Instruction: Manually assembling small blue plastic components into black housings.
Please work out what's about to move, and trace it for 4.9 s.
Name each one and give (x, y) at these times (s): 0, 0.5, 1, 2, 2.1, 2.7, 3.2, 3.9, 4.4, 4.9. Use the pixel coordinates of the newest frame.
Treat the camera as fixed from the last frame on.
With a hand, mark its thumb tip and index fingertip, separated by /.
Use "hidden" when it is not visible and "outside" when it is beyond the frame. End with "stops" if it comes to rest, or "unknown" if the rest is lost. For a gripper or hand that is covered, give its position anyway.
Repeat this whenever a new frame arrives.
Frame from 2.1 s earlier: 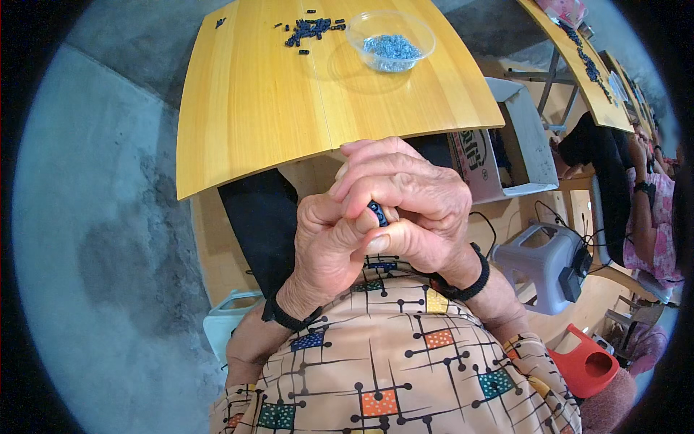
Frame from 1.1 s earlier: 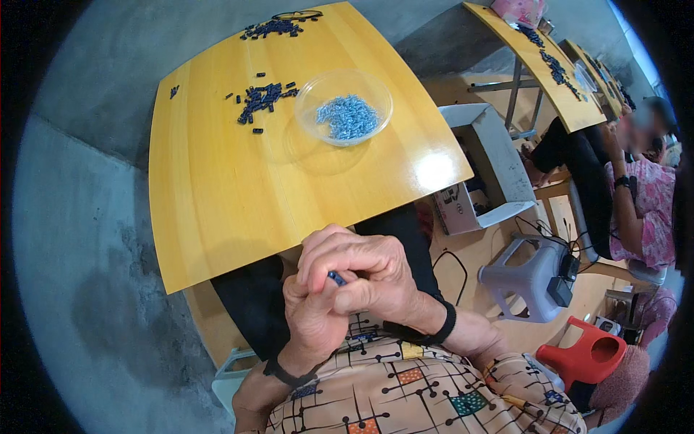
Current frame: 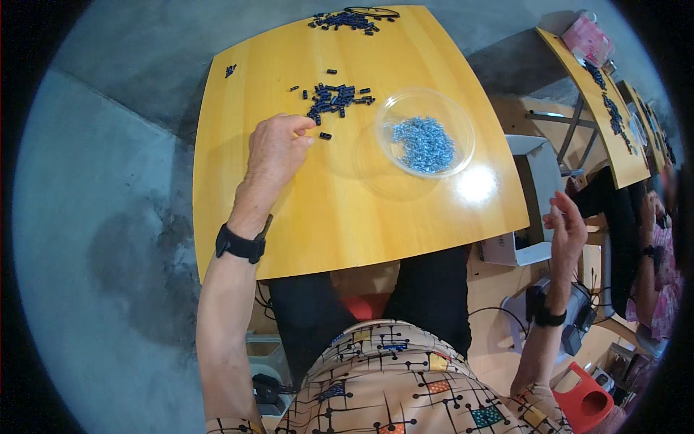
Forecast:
small dark plastic pin: hidden hidden hidden hidden (345, 150) (221, 87) (230, 85) (233, 79) stops
left hand: (306, 137)/(306, 124) (338, 106)/(339, 96) (350, 106)/(348, 100) (344, 146)/(348, 140) (341, 140)/(347, 141) (221, 83)/(223, 83) (227, 78)/(228, 79) (257, 130)/(258, 126) (310, 146)/(312, 134) (322, 130)/(320, 122)
right hand: (551, 211)/(557, 195) (467, 187)/(468, 181) (465, 188)/(465, 183) (486, 173)/(481, 164) (498, 151)/(489, 141) (479, 135)/(469, 105) (469, 110)/(449, 84) (419, 93)/(415, 85) (411, 88)/(403, 85) (489, 147)/(481, 140)

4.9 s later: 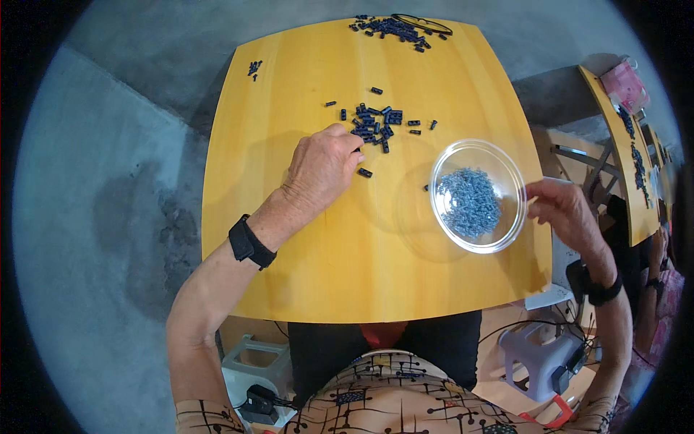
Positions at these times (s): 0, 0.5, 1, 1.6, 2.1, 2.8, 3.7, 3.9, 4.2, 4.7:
black cylindrical housing: (356, 150) (354, 160) (353, 184) (352, 192) stops
small dark blue plastic pin: hidden hidden hidden hidden hidden (342, 191) (398, 255) (384, 256) (377, 273) (381, 277)
small metal spring: hidden hidden hidden hidden hidden hidden (495, 216) (470, 267) (457, 258) (440, 247)
left hand: (359, 159)/(357, 149) (353, 167)/(353, 156) (345, 187)/(353, 176) (330, 152)/(331, 141) (346, 138)/(343, 131) (333, 192)/(331, 191) (384, 254)/(384, 249) (372, 261)/(370, 255) (365, 272)/(361, 268) (370, 278)/(367, 274)
right hand: (534, 209)/(527, 199) (530, 238)/(532, 233) (469, 187)/(464, 175) (477, 180)/(474, 176) (484, 179)/(476, 176) (488, 194)/(478, 177) (501, 215)/(485, 206) (475, 263)/(463, 253) (452, 265)/(451, 260) (475, 277)/(475, 265)

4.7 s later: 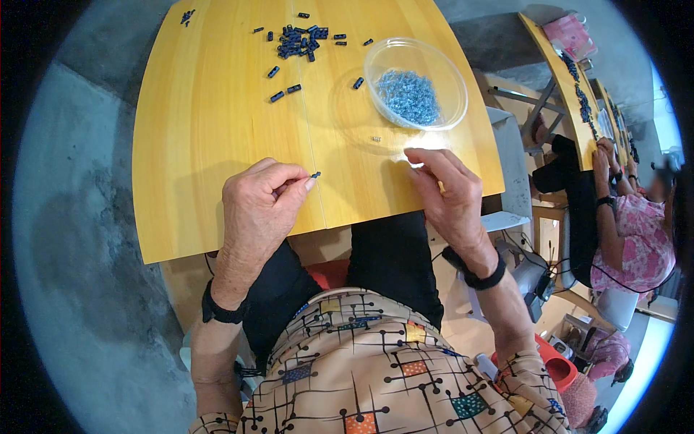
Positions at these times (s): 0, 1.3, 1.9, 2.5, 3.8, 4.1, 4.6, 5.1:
black cylindrical housing: (276, 97) (276, 97) (276, 97) (276, 97) (264, 171) (281, 205) (292, 216) (314, 236)
small dark blue plastic pin: (314, 176) (336, 176) (297, 150) (270, 130) (265, 134) stops
small metal spring: (375, 139) (375, 139) (375, 139) (375, 139) (375, 139) (383, 137) (369, 174) (345, 237)
left hand: (304, 183)/(300, 179) (328, 180)/(328, 171) (292, 153)/(292, 143) (264, 136)/(263, 123) (256, 178)/(256, 167) (275, 213)/(277, 194) (283, 223)/(290, 207) (303, 243)/(307, 220)
right hand: (420, 171)/(416, 156) (359, 184)/(352, 175) (363, 183)/(361, 167) (348, 189)/(342, 166) (391, 160)/(389, 147) (385, 140)/(388, 135) (384, 156)/(385, 152) (355, 229)/(347, 228)

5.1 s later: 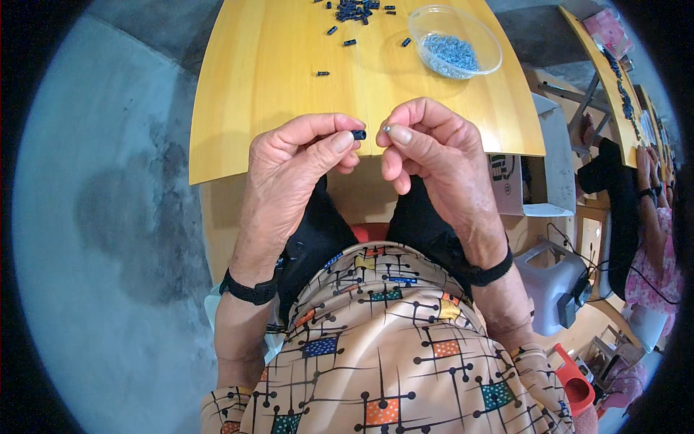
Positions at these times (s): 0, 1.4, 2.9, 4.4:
black cylindrical housing: (358, 135) (356, 186) (358, 210) (342, 226)
small metal spring: (386, 128) (371, 191) hidden (355, 228)
left hand: (347, 137)/(353, 123) (346, 198)/(347, 168) (347, 213)/(341, 198) (322, 227)/(334, 208)
right hand: (396, 126)/(389, 129) (383, 187)/(375, 173) (377, 206)/(378, 195) (371, 209)/(351, 211)

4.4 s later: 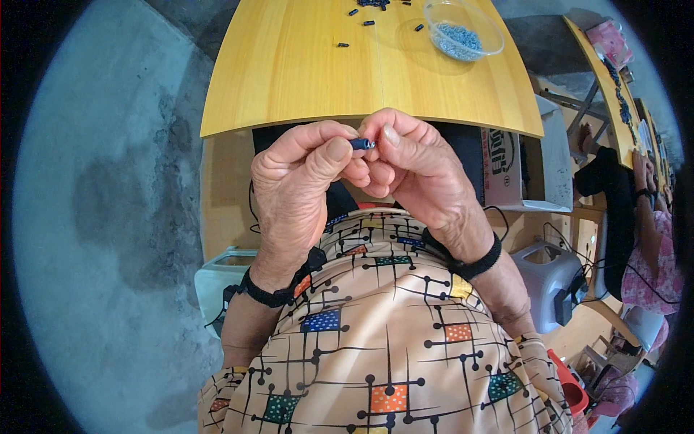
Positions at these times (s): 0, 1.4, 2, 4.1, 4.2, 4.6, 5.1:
black cylindrical housing: (359, 143) (294, 111) (275, 89) (366, 143) (366, 143) (366, 148) (362, 152)
small dark blue plastic pin: (343, 44) (343, 44) (341, 48) (385, 148) (385, 149) (380, 152) hidden
small metal spring: (372, 143) (300, 110) (280, 89) hidden hidden hidden hidden
left hand: (340, 141)/(352, 131) (276, 114)/(290, 104) (260, 92)/(273, 82) (350, 139)/(355, 126) (351, 140)/(355, 127) (355, 148)/(358, 130) (351, 152)/(357, 138)
right hand: (387, 129)/(368, 132) (375, 61)/(371, 62) (352, 50)/(352, 43) (392, 159)/(390, 143) (392, 160)/(391, 144) (388, 166)/(392, 154) (388, 171)/(386, 162)

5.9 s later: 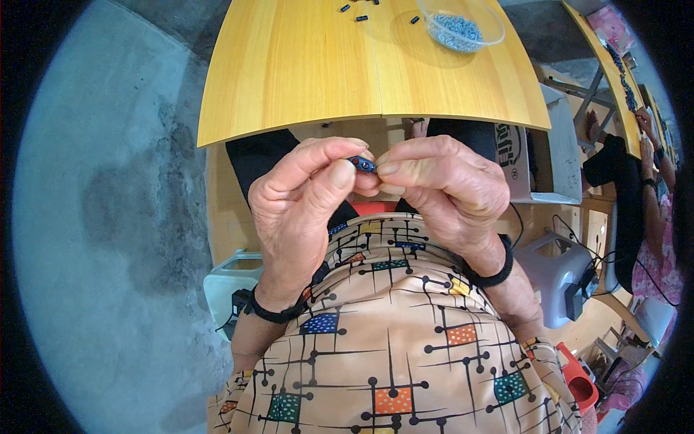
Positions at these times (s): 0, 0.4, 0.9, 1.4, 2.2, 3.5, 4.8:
black cylindrical housing: (362, 164) (356, 168) (357, 186) (359, 196) (357, 201) (375, 191) (403, 230)
small dark blue plastic pin: hidden (379, 184) (376, 194) (380, 201) (377, 202) (388, 204) hidden
left hand: (352, 165)/(358, 148) (362, 179)/(355, 142) (367, 195)/(362, 173) (375, 202)/(361, 183) (372, 206)/(359, 188) (344, 186)/(354, 154) (400, 232)/(397, 218)
right hand: (395, 181)/(390, 174) (384, 193)/(390, 175) (390, 208)/(395, 199) (385, 210)/(391, 193) (384, 206)/(378, 187) (387, 213)/(366, 178) (399, 277)/(380, 220)

